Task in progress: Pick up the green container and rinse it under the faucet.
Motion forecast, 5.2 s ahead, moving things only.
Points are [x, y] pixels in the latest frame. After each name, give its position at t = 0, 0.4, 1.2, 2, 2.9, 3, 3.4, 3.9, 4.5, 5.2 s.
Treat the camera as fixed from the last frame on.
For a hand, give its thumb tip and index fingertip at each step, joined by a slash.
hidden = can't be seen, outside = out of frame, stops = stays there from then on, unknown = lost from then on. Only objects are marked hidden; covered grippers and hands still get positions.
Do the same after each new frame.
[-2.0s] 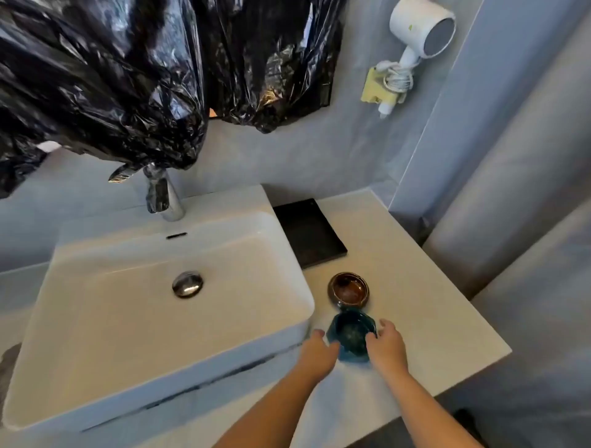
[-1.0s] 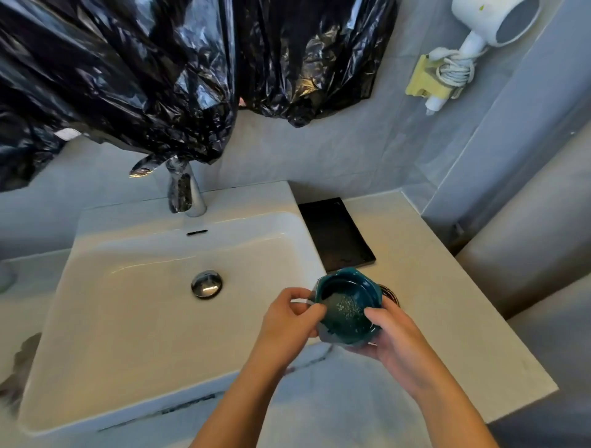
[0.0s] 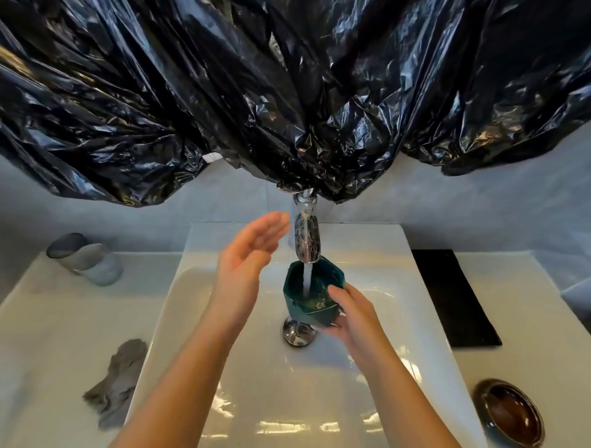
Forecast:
green faceted ceramic container: [313, 292] [302, 302] [307, 297] [305, 304] [311, 307] [307, 313] [308, 310] [317, 308] [312, 296] [316, 300]
left hand: [266, 261]/[280, 220] [312, 331]/[319, 296] [306, 335]/[317, 325] [312, 337]/[314, 330] [304, 296]/[318, 291] [299, 285]/[315, 288] [300, 288]/[318, 288] [330, 337]/[318, 327] [323, 327]/[322, 315] [314, 333]/[308, 316]
right hand: [327, 290]/[323, 279] [310, 301]/[307, 285] [317, 301]/[315, 280] [318, 298]/[312, 286] [318, 282]/[299, 285] [310, 290]/[303, 279] [308, 289]/[300, 275] [330, 283]/[309, 286] [334, 285]/[308, 282] [330, 282]/[304, 280]

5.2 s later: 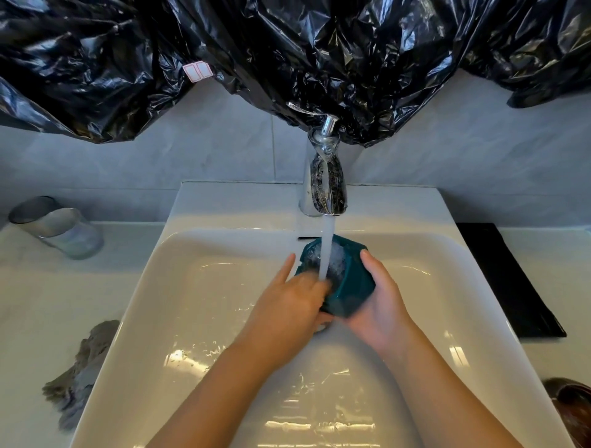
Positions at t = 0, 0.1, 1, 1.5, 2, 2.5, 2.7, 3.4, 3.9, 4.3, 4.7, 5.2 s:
green faceted ceramic container: [336, 274] [331, 267] [335, 279] [330, 277] [317, 268] [335, 277] [327, 282] [348, 274] [337, 272] [331, 269] [332, 273] [327, 268]
left hand: [332, 316]/[324, 295] [337, 308]/[321, 300] [335, 278]/[340, 265] [316, 256]/[335, 259] [279, 253]/[308, 250] [330, 270]/[325, 269] [286, 248]/[323, 259] [333, 309]/[337, 303] [333, 309]/[326, 284] [319, 303]/[315, 296] [346, 311]/[346, 296] [329, 311]/[322, 302]
right hand: [356, 250]/[320, 248] [349, 252]/[317, 249] [330, 261]/[312, 270] [342, 252]/[317, 259] [339, 255]/[318, 254] [364, 243]/[338, 251] [355, 247]/[339, 246] [372, 243]/[329, 250] [358, 249]/[323, 243] [348, 254]/[314, 250] [362, 253]/[319, 255] [352, 255]/[315, 251]

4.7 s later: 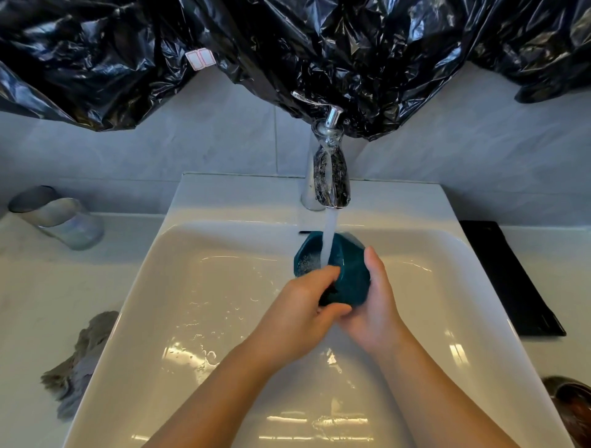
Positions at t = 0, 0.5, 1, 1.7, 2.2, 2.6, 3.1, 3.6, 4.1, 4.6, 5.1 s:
left hand: [346, 306]/[346, 290] [330, 305]/[322, 297] [330, 307]/[321, 285] [337, 305]/[336, 290] [328, 312]/[339, 295] [337, 306]/[340, 269] [357, 295]/[354, 292] [336, 310]/[327, 298] [334, 319]/[326, 302] [354, 292]/[332, 296] [343, 287]/[319, 301]
right hand: [364, 248]/[320, 249] [354, 249]/[316, 245] [355, 249]/[316, 244] [362, 245]/[319, 243] [359, 248]/[316, 249] [349, 253]/[311, 252] [376, 248]/[334, 248] [365, 247]/[323, 246] [360, 248]/[314, 251] [353, 248]/[318, 248] [356, 248]/[314, 252]

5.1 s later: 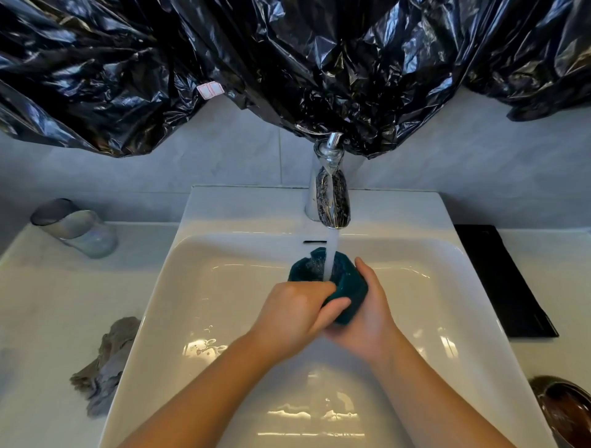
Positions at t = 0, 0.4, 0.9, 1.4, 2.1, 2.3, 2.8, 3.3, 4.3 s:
green faceted ceramic container: [331, 282] [323, 277] [354, 269] [323, 300] [324, 288] [322, 282] [327, 290] [320, 288] [324, 272]
left hand: [344, 298]/[323, 309] [275, 246]/[308, 255] [344, 265]/[331, 232] [312, 256]/[323, 277] [310, 257]/[327, 283] [314, 264]/[326, 289] [312, 256]/[337, 265] [288, 258]/[311, 264] [306, 261]/[308, 246]
right hand: [357, 259]/[317, 263] [351, 245]/[320, 256] [364, 261]/[345, 254] [336, 255]/[321, 267] [324, 258]/[310, 253] [328, 255]/[304, 265] [324, 260]/[317, 253] [337, 256]/[325, 269] [341, 264]/[325, 258]

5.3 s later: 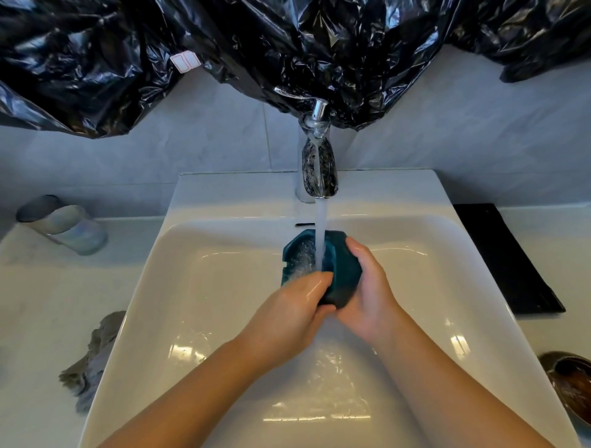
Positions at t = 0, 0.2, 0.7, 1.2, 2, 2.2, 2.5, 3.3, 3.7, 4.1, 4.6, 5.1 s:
green faceted ceramic container: [321, 268] [325, 268] [323, 250] [328, 256] [323, 259] [313, 256] [319, 254] [332, 255] [328, 266] [326, 267] [324, 271] [315, 266]
left hand: [335, 304]/[335, 289] [323, 297]/[309, 298] [341, 280]/[335, 279] [328, 288]/[313, 285] [319, 294]/[321, 274] [334, 292]/[323, 292] [314, 289]/[301, 282] [318, 301]/[318, 290] [333, 308]/[316, 288] [332, 306]/[323, 282] [311, 247]/[328, 250] [283, 242]/[299, 244]
right hand: [345, 239]/[310, 246] [348, 246]/[311, 247] [352, 245]/[314, 239] [356, 240]/[316, 235] [350, 243]/[304, 240] [345, 250]/[306, 245] [352, 242]/[305, 240] [367, 240]/[321, 234] [365, 239]/[315, 241] [358, 243]/[317, 243] [354, 241]/[315, 242] [341, 248]/[312, 253]

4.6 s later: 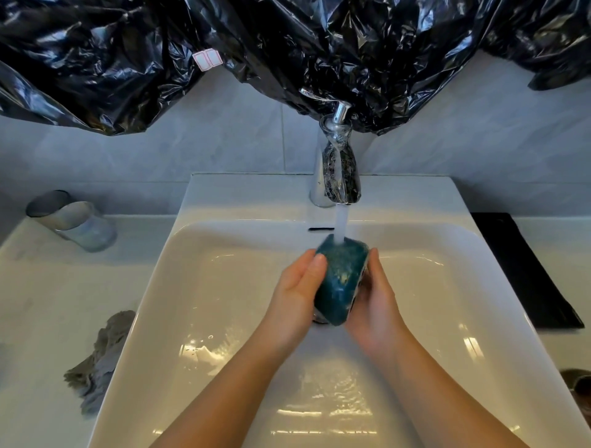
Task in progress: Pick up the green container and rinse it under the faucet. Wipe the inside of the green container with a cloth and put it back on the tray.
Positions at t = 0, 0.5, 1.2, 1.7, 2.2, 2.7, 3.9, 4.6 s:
green faceted ceramic container: [340, 278] [328, 272] [333, 269] [329, 282] [335, 267] [335, 268] [307, 272] [300, 287]
gray cloth: [101, 362] [101, 362] [101, 362] [101, 362] [101, 362] [101, 362] [101, 362] [115, 344]
chrome faucet handle: [322, 97] [322, 97] [322, 97] [322, 97] [323, 106] [306, 122] stops
left hand: [329, 254]/[345, 257] [297, 247]/[312, 249] [326, 267]/[317, 236] [278, 238]/[284, 221] [303, 160]/[306, 95] [304, 266]/[307, 261] [279, 287]/[284, 240] [109, 368]/[123, 337]
right hand: [371, 248]/[329, 247] [356, 255]/[325, 258] [355, 255]/[328, 259] [349, 266]/[336, 250] [352, 261]/[347, 240] [348, 262]/[348, 234] [321, 287]/[323, 253] [311, 293]/[308, 299]

